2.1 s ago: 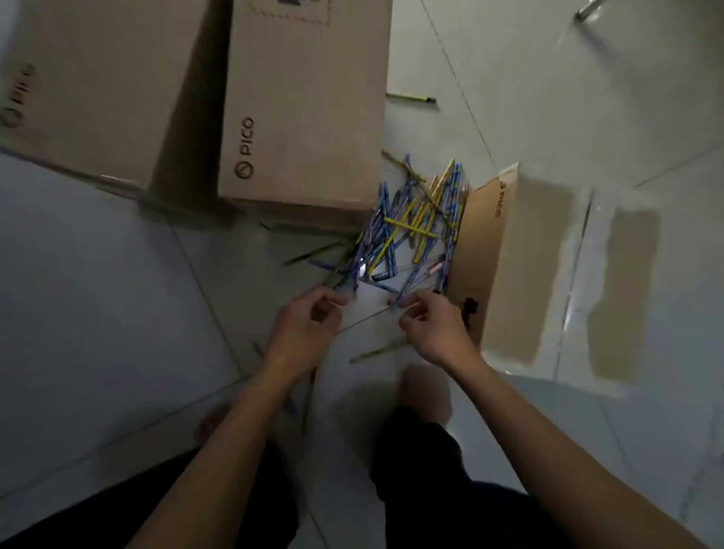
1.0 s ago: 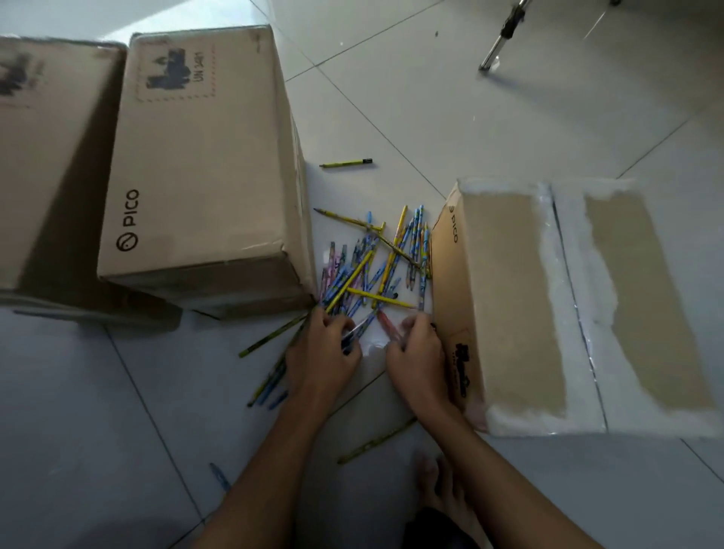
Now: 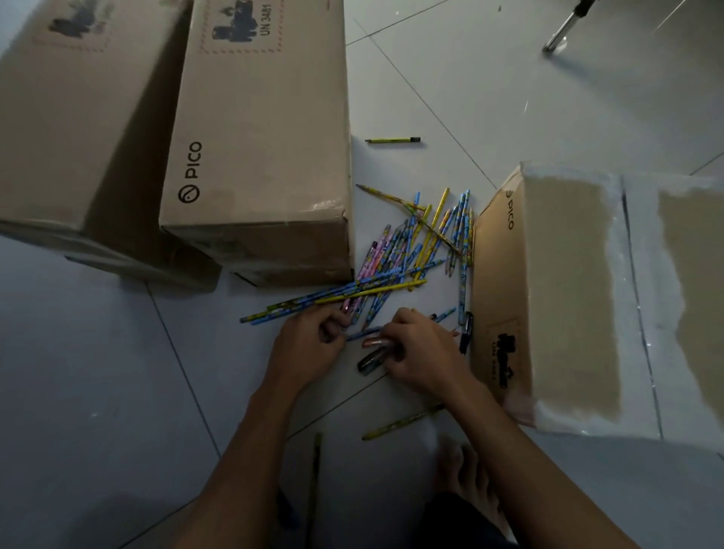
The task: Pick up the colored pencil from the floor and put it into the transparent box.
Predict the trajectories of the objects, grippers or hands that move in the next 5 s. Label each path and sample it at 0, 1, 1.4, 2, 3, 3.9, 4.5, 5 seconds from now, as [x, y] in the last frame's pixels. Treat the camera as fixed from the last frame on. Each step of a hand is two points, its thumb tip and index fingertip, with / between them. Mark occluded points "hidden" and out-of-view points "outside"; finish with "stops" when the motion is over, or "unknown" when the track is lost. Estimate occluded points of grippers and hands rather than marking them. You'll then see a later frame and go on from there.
bunch of black and red pens: [387, 349] [465, 331] [467, 331] [457, 308] [427, 311] [385, 283] [391, 268] [383, 272]
cardboard box with white tape: [611, 306] [625, 315] [639, 311] [626, 309] stops
left hand: [342, 339]/[349, 326] [441, 336]/[452, 333] [424, 331]/[439, 331] [383, 307]/[391, 306] [390, 306]/[371, 298] [351, 309]/[348, 286] [351, 317]/[346, 315] [354, 307]/[347, 295]
right hand: [385, 349]/[380, 339] [458, 351]/[455, 336] [473, 343]/[468, 334] [449, 315]/[452, 312] [389, 313]/[419, 302] [383, 284]/[383, 280] [385, 272]/[394, 283] [380, 289]/[402, 288]

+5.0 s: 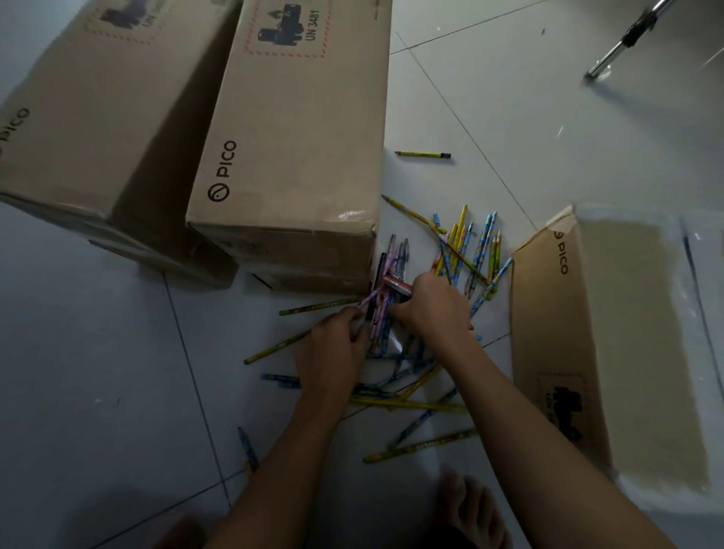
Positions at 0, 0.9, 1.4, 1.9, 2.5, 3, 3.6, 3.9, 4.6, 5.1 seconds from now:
bunch of black and red pens: [402, 288] [435, 298] [420, 311] [440, 310] [423, 336] [426, 332] [429, 322] [433, 303] hidden hidden
left hand: [368, 320]/[362, 307] [406, 324]/[406, 313] [397, 316]/[405, 305] [397, 319]/[392, 343] [391, 325]/[392, 330] [396, 298]/[396, 304] [423, 325]/[418, 322] [414, 309]/[412, 294] unknown
right hand: [396, 304]/[419, 306] [417, 306]/[428, 317] [402, 315]/[403, 329] [412, 316]/[417, 320] [410, 343]/[422, 356] [403, 349]/[433, 360] [400, 346]/[401, 332] [410, 330]/[424, 336] unknown

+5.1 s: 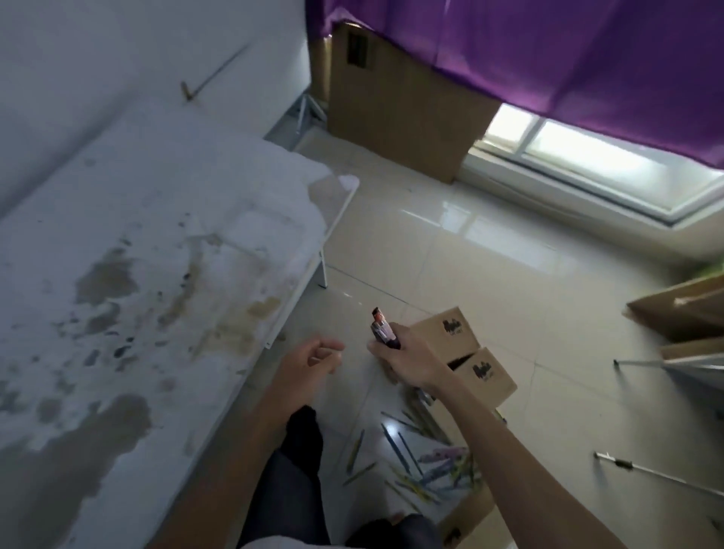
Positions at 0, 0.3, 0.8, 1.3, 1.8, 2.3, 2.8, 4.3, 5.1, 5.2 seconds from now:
bunch of black and red pens: [386, 333] [291, 247] [231, 219] [230, 217] [241, 222] [243, 221] [242, 217] [231, 215] stops
left hand: [338, 360]/[343, 353] [251, 292]/[255, 284] [214, 230]/[212, 228] [214, 226]/[211, 222] [242, 234]/[252, 226] [244, 228]/[251, 226] [243, 231]/[248, 219] [224, 221]/[226, 212] [234, 218]/[229, 215] [229, 215]/[223, 205]
right hand: [370, 345]/[385, 349] [302, 277]/[300, 271] [258, 238]/[256, 236] [257, 240]/[255, 226] [267, 230]/[265, 233] [264, 231]/[270, 228] [277, 228]/[277, 226] [256, 236]/[258, 236] stops

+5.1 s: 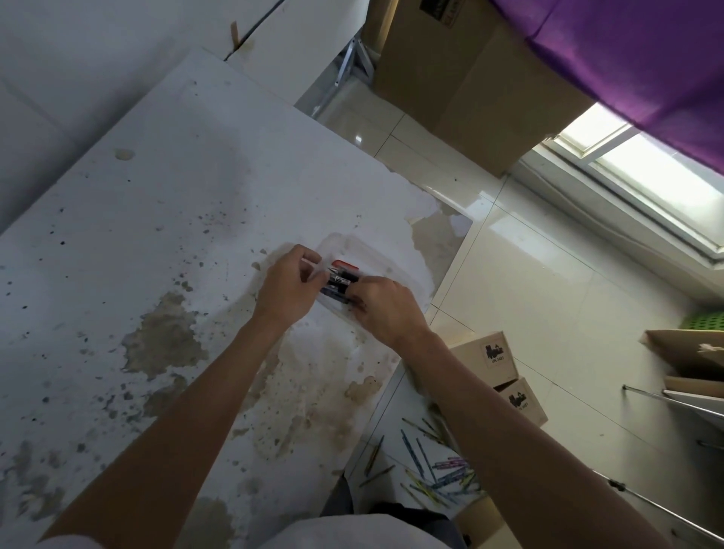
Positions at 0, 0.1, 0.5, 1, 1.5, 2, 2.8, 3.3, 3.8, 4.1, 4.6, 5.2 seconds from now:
bunch of black and red pens: [343, 283] [343, 282] [359, 288] [400, 313] [436, 357] hidden hidden hidden hidden hidden hidden hidden
bunch of mostly blue pencils: [412, 454] [412, 454] [412, 454] [412, 454] [412, 454] [412, 454] [412, 454] [412, 454] [407, 441] [408, 439] [418, 436] [447, 452]
left hand: [325, 269]/[318, 263] [322, 268]/[315, 252] [347, 300]/[354, 286] [375, 298]/[381, 277] [533, 462]/[541, 463] [546, 544]/outside [413, 456]/[419, 458] [408, 450]/[412, 449] [407, 436]/[411, 438] [412, 435]/[417, 436] [413, 430]/[419, 430] [432, 449]/[434, 445]
right hand: [355, 301]/[347, 295] [353, 301]/[346, 294] [370, 298]/[361, 291] [456, 315]/[445, 309] [561, 482]/[555, 477] outside [437, 469]/[436, 463] [426, 455]/[424, 450] [413, 455]/[418, 450] [412, 453]/[417, 444] [423, 447]/[428, 438] [446, 465]/[448, 467]

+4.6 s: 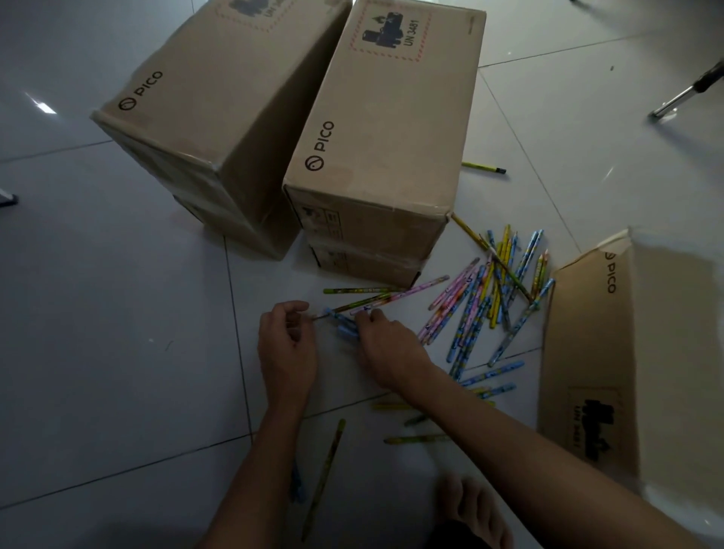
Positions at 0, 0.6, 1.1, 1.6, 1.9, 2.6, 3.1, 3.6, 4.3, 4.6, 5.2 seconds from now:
bunch of mostly blue pencils: [353, 328] [422, 303] [417, 304] [404, 329] [433, 322] [436, 342] [400, 375] [353, 348] [395, 376] [394, 353] [434, 349]
pink and yellow pencil pair: [368, 302] [383, 310] [379, 337] [375, 363] [376, 355] [382, 354] [334, 346] [326, 408] [332, 374] [327, 363] [383, 378]
left hand: [300, 320]/[307, 307] [382, 321]/[381, 310] [384, 344]/[382, 341] [387, 329]/[398, 341] [384, 322]/[396, 333] [399, 374]/[399, 374] [351, 362]/[347, 366] [347, 437]/[331, 435] [346, 384]/[337, 396] [343, 373]/[335, 382] [401, 352]/[414, 356]
right hand: [358, 332]/[358, 310] [425, 318]/[433, 318] [404, 317]/[421, 332] [387, 353]/[414, 363] [424, 346]/[437, 357] [442, 357]/[459, 362] [402, 400]/[417, 393] [348, 364]/[365, 372] [413, 421]/[417, 402] [395, 380]/[414, 381] [421, 339]/[427, 342]

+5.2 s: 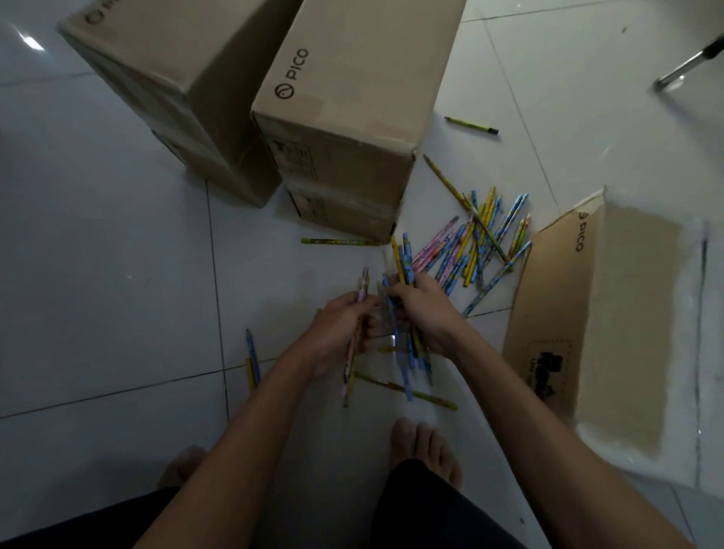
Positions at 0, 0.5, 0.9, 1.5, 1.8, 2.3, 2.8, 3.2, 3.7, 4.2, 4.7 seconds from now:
bunch of mostly blue pencils: [407, 303] [413, 304] [386, 304] [357, 309] [334, 306] [350, 287] [354, 288] [353, 288] [356, 286] [386, 276] [386, 277]
pink and yellow pencil pair: [356, 328] [377, 331] [377, 323] [355, 309] [336, 301] [356, 277] [359, 278] [359, 278] [362, 276] [392, 267] [393, 265]
pink patterned pencil: hidden hidden hidden [420, 268] [420, 268] [417, 271] [390, 297] [395, 290] [399, 273] [463, 261] [464, 266]
left hand: [371, 300]/[383, 305] [393, 311]/[393, 307] [380, 294]/[397, 299] [357, 274]/[364, 288] [347, 271]/[345, 289] [369, 275]/[358, 297] [370, 295]/[368, 294] [370, 298]/[369, 295] [370, 293]/[369, 292] [399, 280]/[397, 290] [400, 280]/[401, 284]
right hand: [392, 289]/[396, 291] [381, 285]/[391, 292] [383, 296]/[381, 302] [359, 313]/[359, 303] [425, 277]/[425, 277] [401, 279]/[419, 275] [382, 320]/[397, 308] [395, 287]/[402, 285] [390, 291]/[411, 307] [445, 283]/[457, 295] [443, 288]/[456, 301]

